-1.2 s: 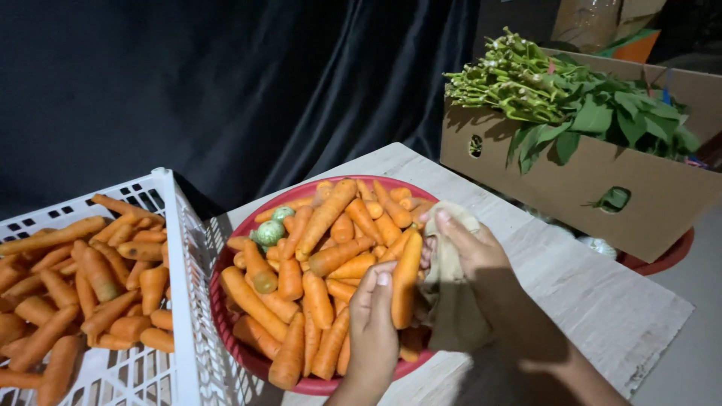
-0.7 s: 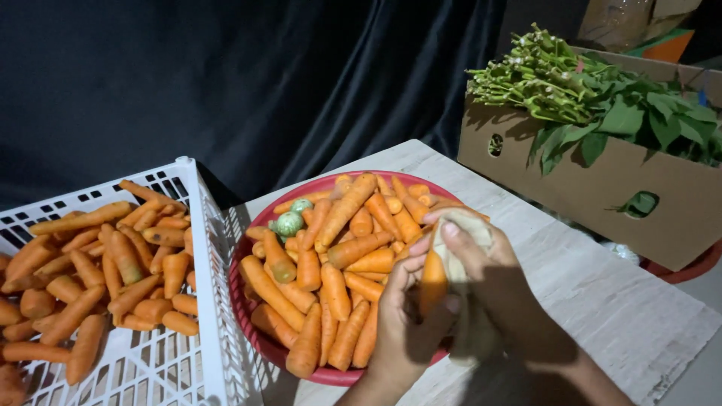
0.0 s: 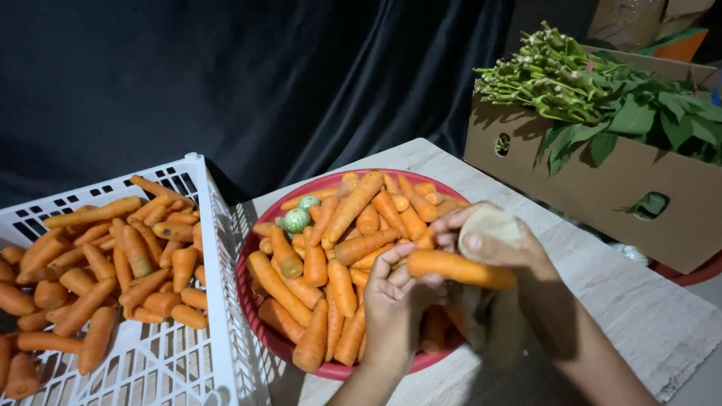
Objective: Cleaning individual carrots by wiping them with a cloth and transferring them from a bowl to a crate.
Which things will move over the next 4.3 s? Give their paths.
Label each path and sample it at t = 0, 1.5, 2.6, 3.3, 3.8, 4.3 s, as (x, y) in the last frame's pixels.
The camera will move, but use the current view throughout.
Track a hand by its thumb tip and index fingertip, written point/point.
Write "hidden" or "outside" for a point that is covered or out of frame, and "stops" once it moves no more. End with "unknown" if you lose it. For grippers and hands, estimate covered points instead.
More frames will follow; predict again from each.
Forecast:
smooth orange carrot: (460, 270) (462, 284) (420, 223) (405, 221) stops
beige cloth: (494, 288) (503, 297) (531, 273) (527, 265) (490, 277) (516, 265)
left hand: (439, 277)/(411, 251) (468, 296)/(458, 258) (423, 235)/(411, 215) (538, 296)/(481, 266) (464, 212)/(466, 208) (505, 235)/(502, 192)
right hand: (467, 248)/(449, 230) (467, 247)/(454, 237) (584, 174)/(517, 177) (576, 180)/(499, 183) (575, 183)/(464, 192) (573, 209)/(494, 200)

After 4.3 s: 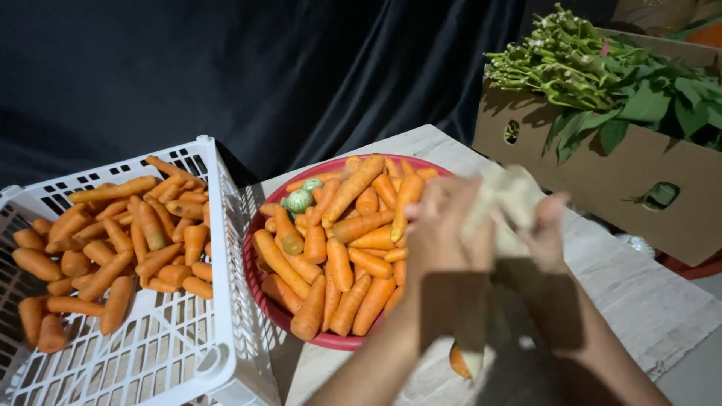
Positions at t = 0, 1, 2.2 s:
beige cloth: (500, 248) (518, 191) (447, 236)
right hand: (561, 194)/(483, 184) (607, 166)/(535, 142) (525, 188)/(455, 182)

